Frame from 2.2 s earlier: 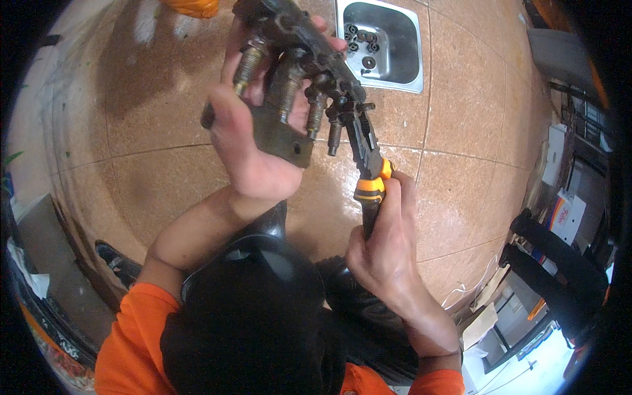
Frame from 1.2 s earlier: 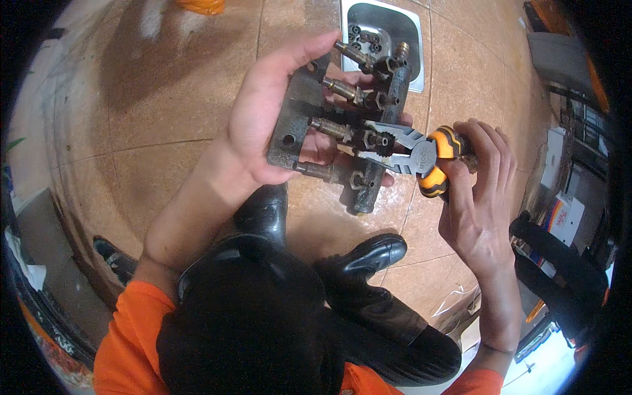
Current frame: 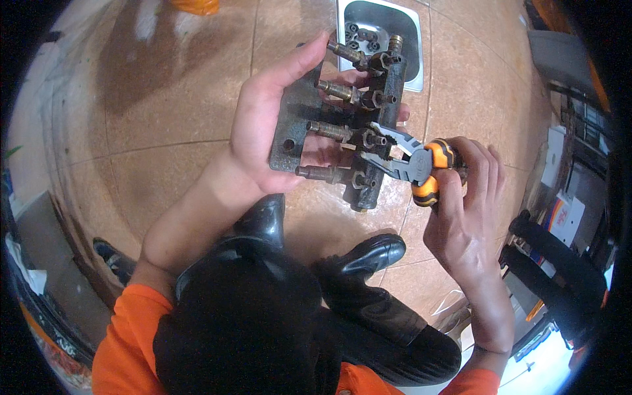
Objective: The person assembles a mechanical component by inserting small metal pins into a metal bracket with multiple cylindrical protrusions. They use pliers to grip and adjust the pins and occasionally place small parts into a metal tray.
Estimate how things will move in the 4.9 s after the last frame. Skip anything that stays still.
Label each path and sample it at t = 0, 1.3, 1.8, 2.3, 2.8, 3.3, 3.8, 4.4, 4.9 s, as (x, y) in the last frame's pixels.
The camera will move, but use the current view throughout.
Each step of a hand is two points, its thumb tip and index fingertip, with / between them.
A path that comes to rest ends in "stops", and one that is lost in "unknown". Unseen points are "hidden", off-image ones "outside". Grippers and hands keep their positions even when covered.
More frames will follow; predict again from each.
dark metal manifold bracket with four valves: (346, 118) (362, 118) (358, 107) (345, 101) (313, 85) (324, 89) (344, 99) (347, 94) (337, 94)
orange and black pliers: (430, 169) (433, 172) (425, 171) (444, 157) (468, 171) (456, 159) (429, 154) (424, 157) (455, 130)
left hand: (310, 35)/(392, 77) (326, 36)/(403, 82) (314, 30)/(401, 70) (293, 28)/(385, 57) (263, 17)/(358, 43) (276, 18)/(368, 49) (301, 21)/(385, 56) (291, 26)/(377, 49) (276, 23)/(370, 47)
right hand: (442, 190)/(441, 172) (450, 196)/(455, 144) (433, 198)/(440, 154) (459, 186)/(465, 138) (469, 238)/(461, 177) (461, 220)/(446, 172) (458, 193)/(446, 156) (445, 201)/(438, 158) (479, 177)/(467, 137)

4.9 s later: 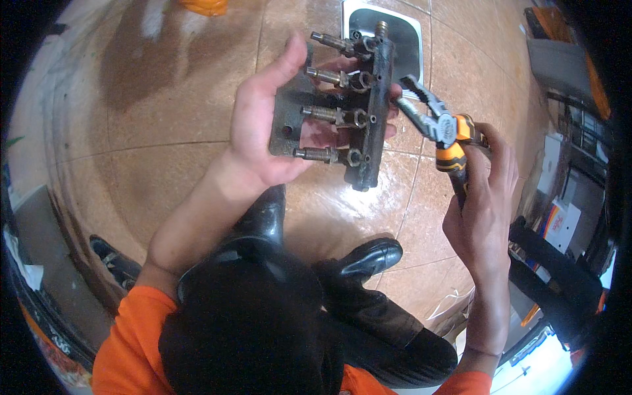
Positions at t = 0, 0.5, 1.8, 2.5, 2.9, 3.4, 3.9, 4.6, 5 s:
dark metal manifold bracket with four valves: (341, 103) (360, 107) (366, 127) (359, 135) (364, 140) (363, 128) (358, 131) (360, 152) (364, 138)
orange and black pliers: (452, 139) (431, 149) (433, 164) (443, 161) (435, 171) (424, 177) (445, 171) (441, 178) (437, 172)
left hand: (285, 32)/(374, 58) (303, 37)/(381, 70) (337, 49)/(387, 96) (321, 46)/(393, 91) (344, 56)/(398, 106) (317, 51)/(386, 88) (316, 44)/(391, 92) (350, 64)/(401, 116) (327, 47)/(396, 95)
right hand: (474, 184)/(463, 146) (446, 192)/(442, 155) (450, 208)/(443, 166) (462, 195)/(455, 169) (448, 206)/(444, 177) (431, 224)/(431, 179) (453, 207)/(448, 173) (457, 208)/(451, 180) (448, 211)/(444, 174)

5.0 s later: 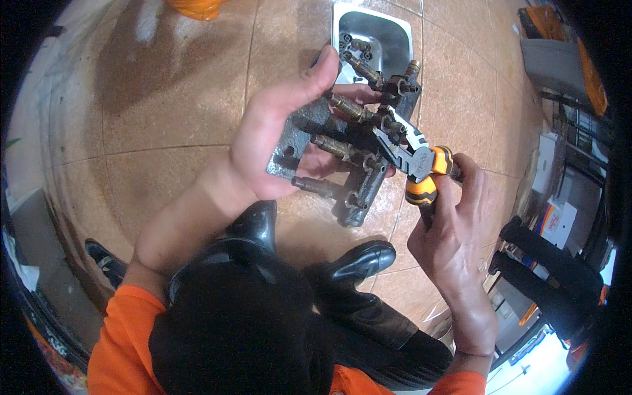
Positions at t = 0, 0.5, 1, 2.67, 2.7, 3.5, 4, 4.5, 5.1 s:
dark metal manifold bracket with four valves: (351, 138) (356, 130) (358, 128) (364, 133) (365, 133) (361, 128) (338, 130) (341, 156) (354, 158)
orange and black pliers: (428, 172) (424, 171) (422, 169) (429, 167) (430, 167) (429, 163) (475, 157) (421, 108) (461, 112)
left hand: (313, 48)/(383, 94) (314, 48)/(376, 87) (305, 44)/(388, 81) (324, 57)/(381, 60) (323, 58)/(379, 59) (316, 56)/(374, 51) (301, 48)/(385, 66) (330, 79)/(398, 97) (350, 88)/(404, 107)
right hand: (440, 212)/(435, 174) (424, 206)/(425, 172) (421, 207)/(423, 171) (443, 204)/(439, 164) (442, 204)/(439, 164) (437, 199)/(435, 166) (445, 197)/(452, 171) (386, 160)/(393, 122) (391, 156)/(400, 132)

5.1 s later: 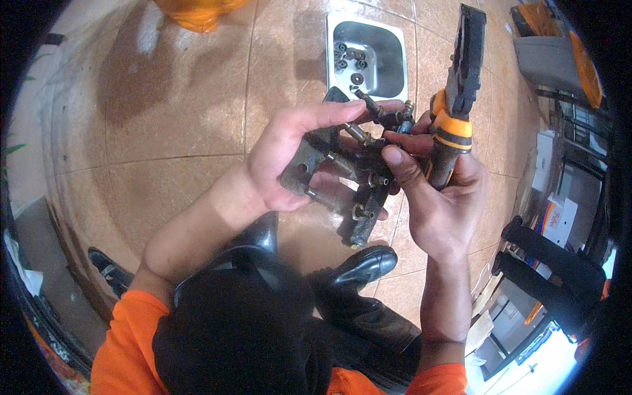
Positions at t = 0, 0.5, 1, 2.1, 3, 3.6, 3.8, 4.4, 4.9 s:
dark metal manifold bracket with four valves: (351, 163) (344, 162) (336, 194) (363, 159) (345, 181) (347, 171) (347, 171) (319, 133) (318, 134)
orange and black pliers: (452, 114) (463, 162) (457, 166) (424, 174) (452, 162) (436, 164) (432, 166) (449, 177) (450, 147)
left hand: (344, 96)/(397, 112) (336, 92)/(395, 112) (349, 127)/(397, 164) (362, 108)/(391, 90) (349, 108)/(402, 137) (343, 99)/(388, 109) (340, 100)/(385, 106) (291, 63)/(367, 74) (298, 69)/(367, 80)
right hand: (386, 160)/(394, 136) (454, 182)/(452, 157) (470, 175)/(467, 152) (412, 209)/(411, 183) (464, 185)/(461, 157) (436, 187)/(437, 170) (435, 189)/(435, 173) (450, 239)/(440, 202) (466, 206)/(453, 163)

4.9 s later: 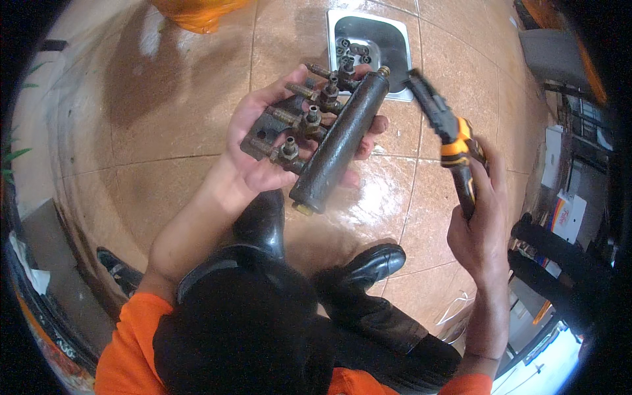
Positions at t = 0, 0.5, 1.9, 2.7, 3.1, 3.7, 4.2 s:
dark metal manifold bracket with four valves: (321, 130) (327, 161) (343, 168) (343, 165) (347, 162) (352, 152) (354, 145)
orange and black pliers: (456, 143) (447, 136) (441, 160) (431, 161) (423, 161) (416, 159) (413, 153)
left hand: (299, 65)/(369, 75) (318, 80)/(386, 121) (337, 93)/(378, 128) (332, 90)/(373, 128) (322, 84)/(338, 127) (315, 85)/(339, 124) (310, 85)/(335, 121)
right hand: (474, 204)/(460, 159) (491, 179)/(467, 139) (477, 197)/(461, 162) (450, 206)/(443, 171) (452, 202)/(443, 172) (438, 213)/(433, 170) (430, 208)/(427, 169)

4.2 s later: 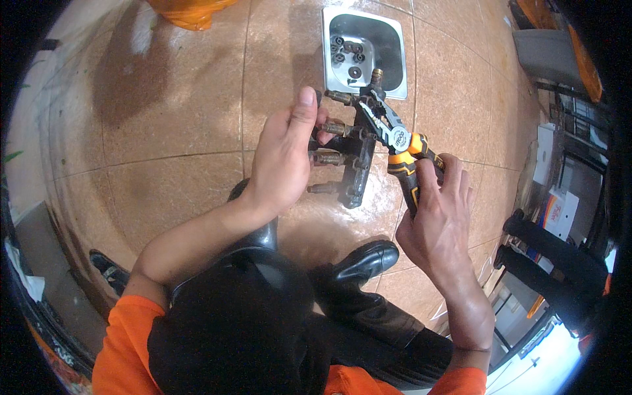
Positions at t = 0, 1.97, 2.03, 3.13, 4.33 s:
dark metal manifold bracket with four valves: (348, 144) (341, 159) (342, 163) (344, 143) (283, 116)
orange and black pliers: (406, 151) (353, 155) stops
left hand: (304, 84)/(328, 120) (307, 77)/(338, 117) (314, 76)/(337, 120) (301, 68)/(325, 106) (223, 70)/(259, 80)
right hand: (423, 205)/(420, 166) (378, 122)/(390, 102) (381, 126)/(388, 108) (397, 172)/(402, 150) (457, 232)/(446, 217)

